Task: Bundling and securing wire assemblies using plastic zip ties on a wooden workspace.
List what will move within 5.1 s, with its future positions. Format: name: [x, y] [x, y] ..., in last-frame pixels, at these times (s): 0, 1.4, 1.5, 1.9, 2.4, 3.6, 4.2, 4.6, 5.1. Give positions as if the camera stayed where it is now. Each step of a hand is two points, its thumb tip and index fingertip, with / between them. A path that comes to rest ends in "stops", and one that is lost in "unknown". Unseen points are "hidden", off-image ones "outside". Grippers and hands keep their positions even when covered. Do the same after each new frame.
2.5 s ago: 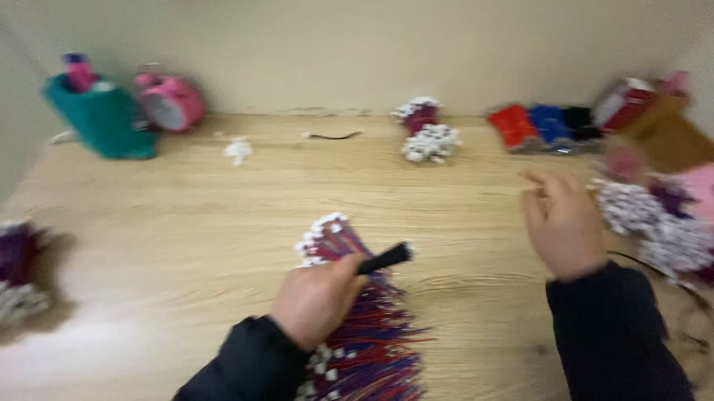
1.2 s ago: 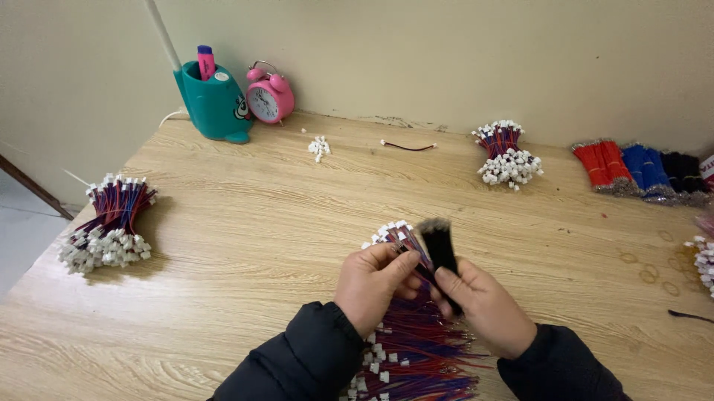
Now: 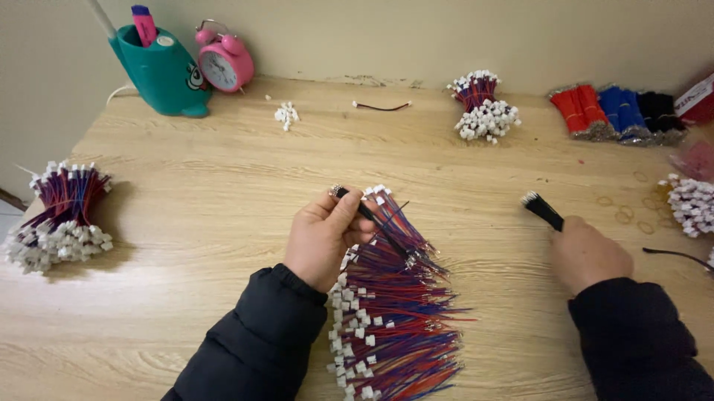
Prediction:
thick bundle of black wires: [554, 219] [555, 237] stops
thin bunch of black wires: [370, 218] [441, 195] [446, 191] [436, 208] [426, 216] [405, 194] [392, 180] [399, 182] [403, 189]
left hand: [356, 195]/[365, 203] [398, 223]/[408, 208] [399, 226]/[415, 215] [373, 218]/[385, 207] [369, 221]/[379, 206] [353, 182]/[358, 166] [334, 178]/[342, 166] [363, 188]/[367, 185] [366, 190]/[373, 194]
right hand: [558, 234]/[567, 244] [442, 183]/[430, 197] [446, 178]/[429, 189] [424, 216]/[431, 222] [405, 222]/[423, 230] [400, 200]/[402, 219] [381, 179]/[380, 196] [382, 185]/[383, 197] [386, 187]/[382, 191]

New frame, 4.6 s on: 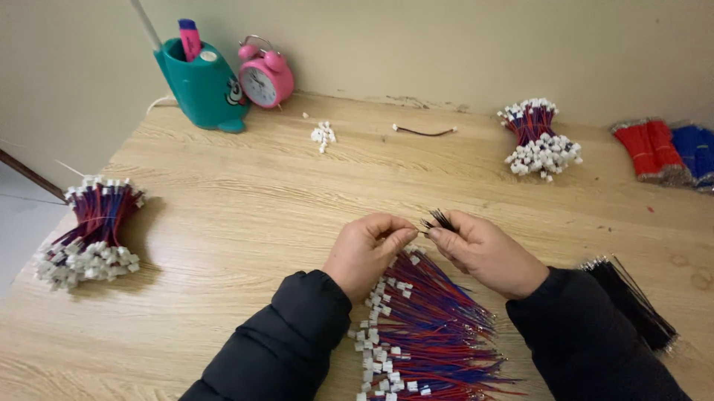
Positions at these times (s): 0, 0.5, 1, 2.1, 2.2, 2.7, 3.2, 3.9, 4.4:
thin bunch of black wires: [451, 226] [454, 232] [457, 231] [465, 234] [463, 233] [458, 240] [457, 239] [452, 240] [461, 222]
red-blue wire with white connector: hidden hidden hidden [436, 249] [439, 246] [443, 250] [445, 250] [446, 249] [437, 223]
left hand: [411, 231]/[415, 227] [415, 233]/[421, 237] [407, 227]/[419, 228] [409, 247]/[407, 234] [410, 244]/[411, 234] [409, 246]/[411, 236] [409, 248]/[411, 239] [415, 243]/[415, 234] [408, 268]/[411, 244]
right hand: [432, 229]/[433, 241] [435, 230]/[430, 233] [436, 232]/[428, 233] [445, 233]/[440, 241] [439, 238]/[437, 243] [434, 245]/[435, 248] [436, 241]/[438, 248] [426, 237]/[430, 244] [448, 215]/[442, 230]

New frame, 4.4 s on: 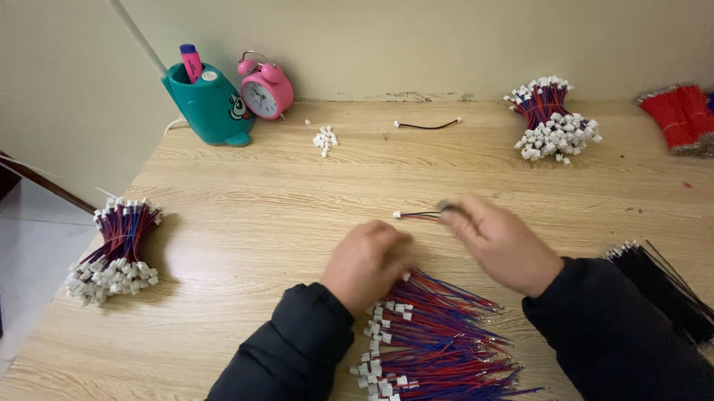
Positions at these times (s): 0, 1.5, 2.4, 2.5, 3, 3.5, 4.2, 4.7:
thin bunch of black wires: [460, 213] [446, 233] [447, 236] [447, 237] [445, 237] [449, 235] [448, 236] [441, 239]
left hand: [407, 262]/[410, 237] [413, 242]/[411, 238] [406, 232]/[405, 221] [408, 232]/[405, 221] [407, 229]/[404, 219] [410, 237]/[408, 221] [410, 237]/[405, 220] [413, 240]/[409, 225]
right hand: [444, 205]/[441, 222] [418, 237]/[413, 239] [422, 242]/[423, 244] [422, 240]/[424, 244] [422, 237]/[419, 243] [428, 236]/[431, 244] [426, 238]/[431, 242] [425, 242]/[427, 243]

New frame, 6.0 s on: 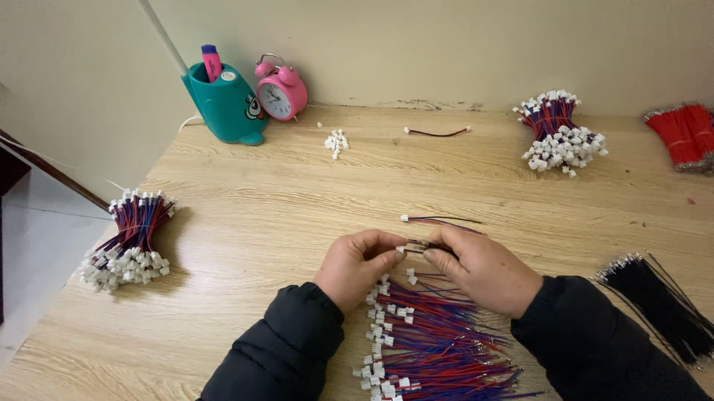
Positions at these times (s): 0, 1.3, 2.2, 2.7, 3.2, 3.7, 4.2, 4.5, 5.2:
thin bunch of black wires: [444, 250] [451, 240] [450, 241] [451, 241] [452, 241] [444, 243] [450, 226] [445, 247] [442, 243]
left hand: [401, 256]/[404, 242] [406, 245]/[410, 240] [407, 245]/[410, 234] [403, 241]/[406, 231] [408, 243]/[411, 233] [416, 250]/[416, 239] [411, 270]/[410, 250] [414, 279]/[414, 271] [407, 274]/[418, 262]
right hand: [428, 252]/[419, 247] [433, 244]/[429, 243] [427, 241]/[429, 244] [430, 239]/[427, 245] [429, 241]/[429, 241] [425, 245]/[428, 245] [435, 229]/[436, 236] [418, 241]/[422, 252] [426, 239]/[435, 261]

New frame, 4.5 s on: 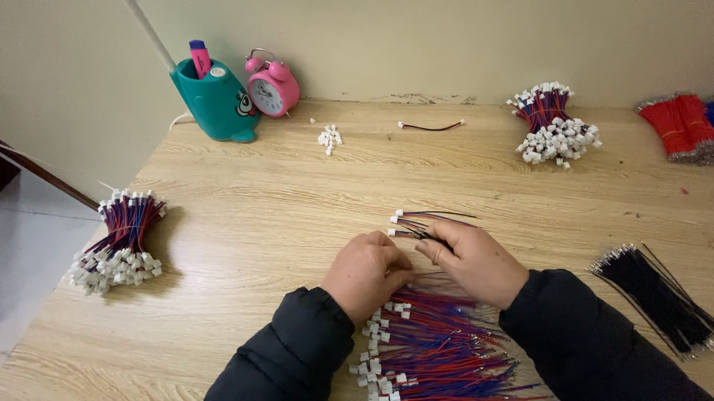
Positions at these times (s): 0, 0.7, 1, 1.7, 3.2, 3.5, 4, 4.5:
thin bunch of black wires: [440, 242] [437, 237] [434, 238] [442, 238] [447, 238] [442, 239] [491, 188] [440, 234]
red-blue wire with white connector: [440, 275] [435, 272] [437, 261] [436, 256] [436, 248] [439, 251] [431, 235] [424, 236]
left hand: [410, 274]/[409, 266] [403, 269]/[413, 257] [399, 248]/[409, 236] [410, 246]/[410, 244] [407, 244]/[398, 220] [411, 248]/[404, 223] [391, 239]/[396, 222] [419, 288]/[417, 283]
right hand: [413, 236]/[417, 247] [421, 234]/[430, 256] [419, 242]/[423, 255] [415, 238]/[407, 235] [423, 244]/[425, 244] [416, 241]/[418, 245] [476, 181]/[472, 198] [426, 236]/[426, 243]

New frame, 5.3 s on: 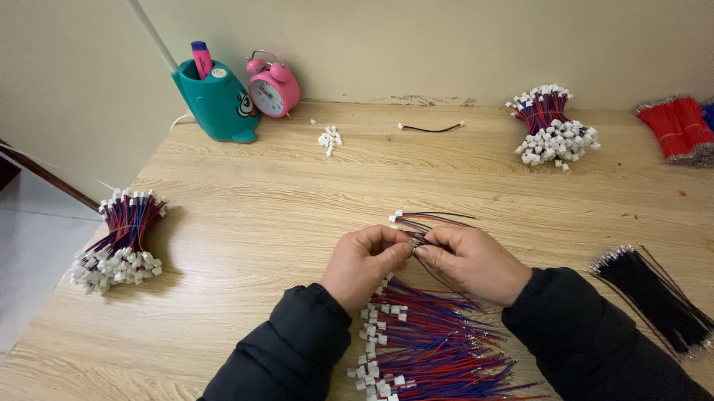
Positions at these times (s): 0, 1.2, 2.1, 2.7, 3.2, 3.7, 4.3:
thin bunch of black wires: [435, 244] [446, 238] [446, 238] [437, 234] [438, 227] [432, 248] [432, 248]
red-blue wire with white connector: [435, 273] [437, 245] [435, 247] [435, 245] [422, 247] hidden hidden
red-blue wire with white connector: hidden hidden hidden hidden [428, 291] [432, 267] [430, 261]
left hand: [411, 247]/[411, 242] [406, 244]/[407, 232] [405, 246]/[402, 235] [406, 244]/[405, 232] [402, 276]/[393, 263] [400, 248]/[402, 243] [407, 247]/[405, 244]
right hand: [420, 247]/[422, 257] [424, 240]/[422, 243] [427, 244]/[426, 244] [422, 233]/[423, 237] [426, 229]/[424, 237] [411, 245]/[418, 263] [413, 250]/[415, 261]

